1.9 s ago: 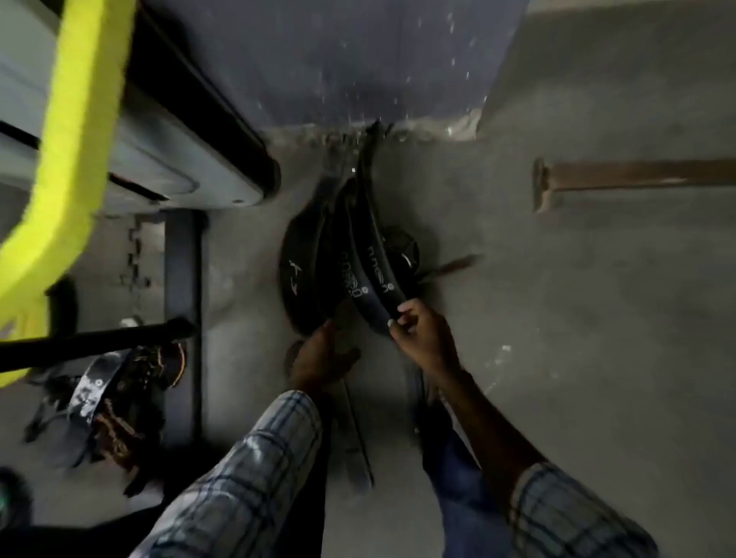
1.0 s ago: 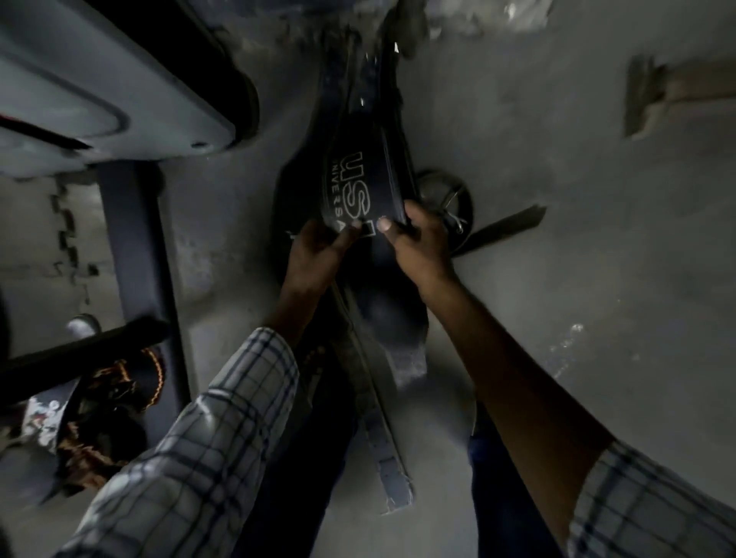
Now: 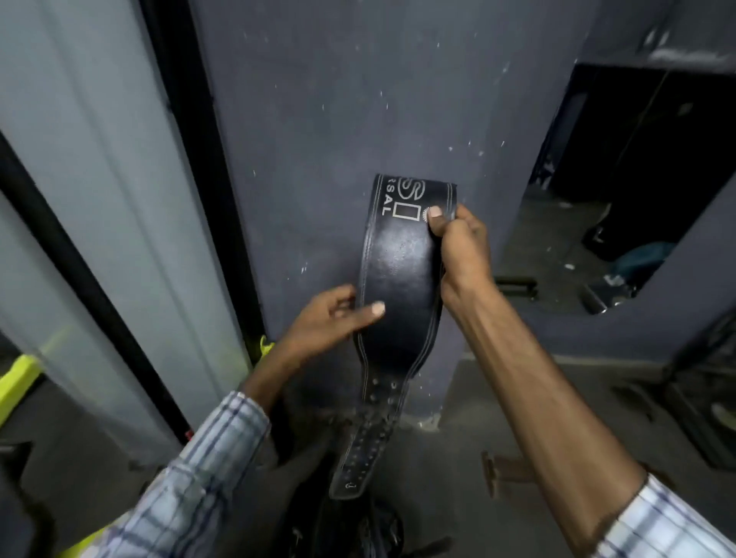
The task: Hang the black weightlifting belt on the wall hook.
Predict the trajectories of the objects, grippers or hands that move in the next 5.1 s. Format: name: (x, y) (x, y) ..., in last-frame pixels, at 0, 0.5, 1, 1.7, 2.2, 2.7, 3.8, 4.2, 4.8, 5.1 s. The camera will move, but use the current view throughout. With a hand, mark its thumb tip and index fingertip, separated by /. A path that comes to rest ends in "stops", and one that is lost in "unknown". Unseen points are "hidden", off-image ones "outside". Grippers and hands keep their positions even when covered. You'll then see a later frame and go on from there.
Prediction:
black USI weightlifting belt: (403, 247) (466, 104) (492, 55) (482, 162) (439, 212) (363, 212) (451, 110) (481, 57) (453, 95) (446, 144)
left hand: (384, 312)/(378, 313) outside outside outside outside outside outside outside outside outside
right hand: (427, 218)/(420, 208) (479, 151)/(489, 105) outside outside outside outside outside outside outside outside

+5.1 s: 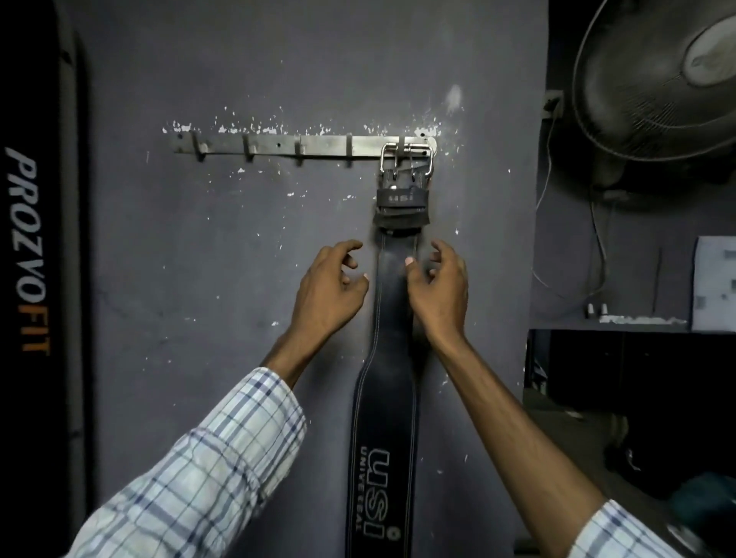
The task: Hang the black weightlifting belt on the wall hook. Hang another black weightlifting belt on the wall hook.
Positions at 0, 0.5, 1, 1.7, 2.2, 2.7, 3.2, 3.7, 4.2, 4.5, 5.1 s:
black USI weightlifting belt: hidden hidden outside outside outside outside (250, 448) (248, 408) (224, 487) outside outside
left hand: (365, 275)/(360, 242) outside outside outside outside outside (85, 287)/(192, 329) (133, 318)/(183, 303) (67, 265)/(148, 276) (28, 425)/(40, 339) (107, 420)/(129, 424)
right hand: (409, 258)/(431, 240) outside outside outside outside outside (251, 318)/(244, 320) outside/(187, 518) (164, 447)/(190, 359) (148, 185)/(206, 252) (175, 252)/(134, 304)

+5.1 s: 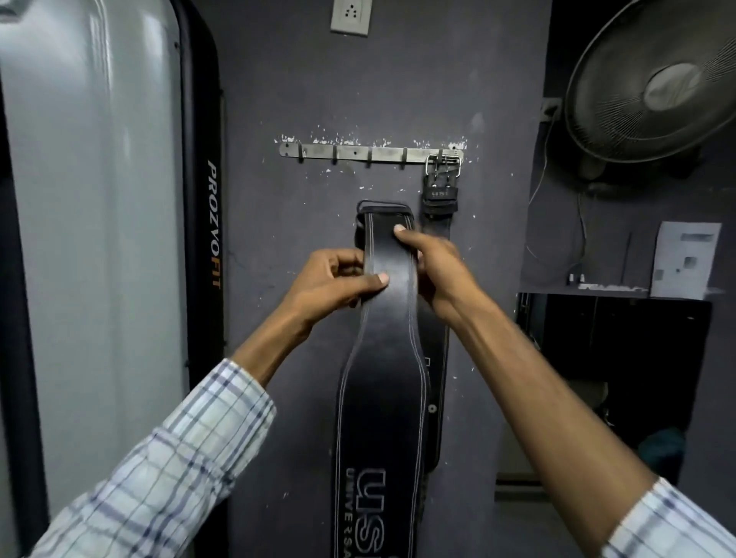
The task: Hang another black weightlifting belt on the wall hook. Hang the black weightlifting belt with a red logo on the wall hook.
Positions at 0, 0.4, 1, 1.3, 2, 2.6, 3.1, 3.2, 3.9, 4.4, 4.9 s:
black USI weightlifting belt: (382, 449) (381, 440) (342, 415) (330, 407) (392, 335) (390, 303) (397, 324) (404, 241) stops
left hand: (384, 276)/(379, 283) (360, 199)/(378, 246) (354, 256)/(352, 243) (340, 265)/(326, 246) (390, 215)/(389, 207) (403, 176)/(391, 181) (393, 204)/(385, 194) (388, 215)/(384, 204) (313, 518)/(311, 510) outside outside
right hand: (394, 227)/(388, 243) (389, 277)/(382, 265) (379, 213)/(383, 251) (369, 228)/(370, 248) (413, 203)/(417, 199) (418, 182)/(437, 150) (407, 201)/(424, 179) (403, 213)/(423, 193) (357, 504)/(363, 488) outside outside

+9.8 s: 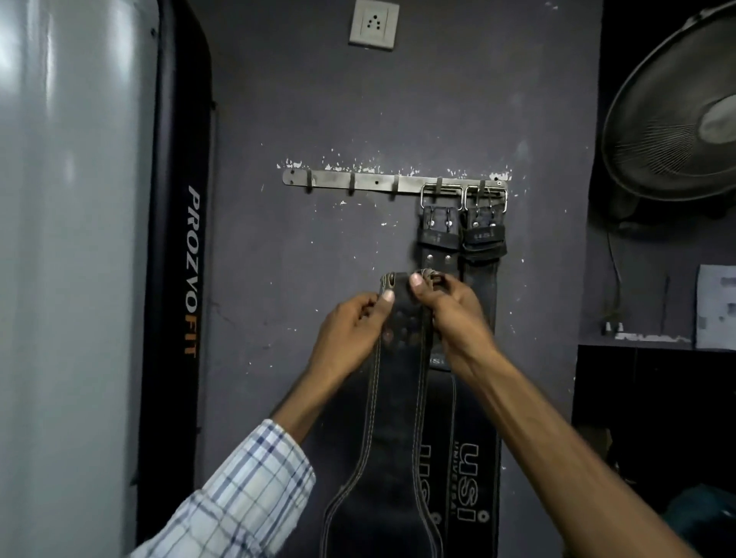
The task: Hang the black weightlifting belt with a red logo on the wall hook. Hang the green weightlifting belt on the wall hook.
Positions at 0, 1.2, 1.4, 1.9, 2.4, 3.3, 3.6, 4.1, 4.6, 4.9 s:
black weightlifting belt with red logo: (385, 483) (460, 314) (447, 328) outside stops
left hand: (392, 291)/(390, 314) (390, 193)/(387, 184) (388, 209)/(383, 180) (370, 296)/(366, 262) outside/(329, 556) outside outside outside outside outside
right hand: (409, 278)/(410, 281) (406, 187)/(424, 178) (407, 205)/(427, 183) (391, 279)/(403, 247) outside outside outside outside outside outside

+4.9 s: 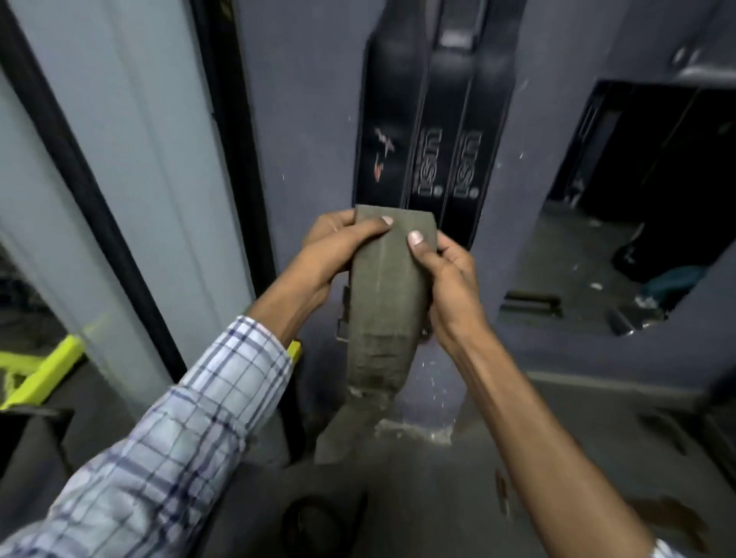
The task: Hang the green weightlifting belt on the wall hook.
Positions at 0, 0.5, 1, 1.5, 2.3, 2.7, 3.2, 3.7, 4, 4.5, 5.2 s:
green weightlifting belt: (389, 293) outside outside outside (551, 48) (487, 93) (381, 72) (355, 36) outside (373, 10) (343, 54)
left hand: (390, 222)/(393, 229) (585, 125)/(554, 95) unknown

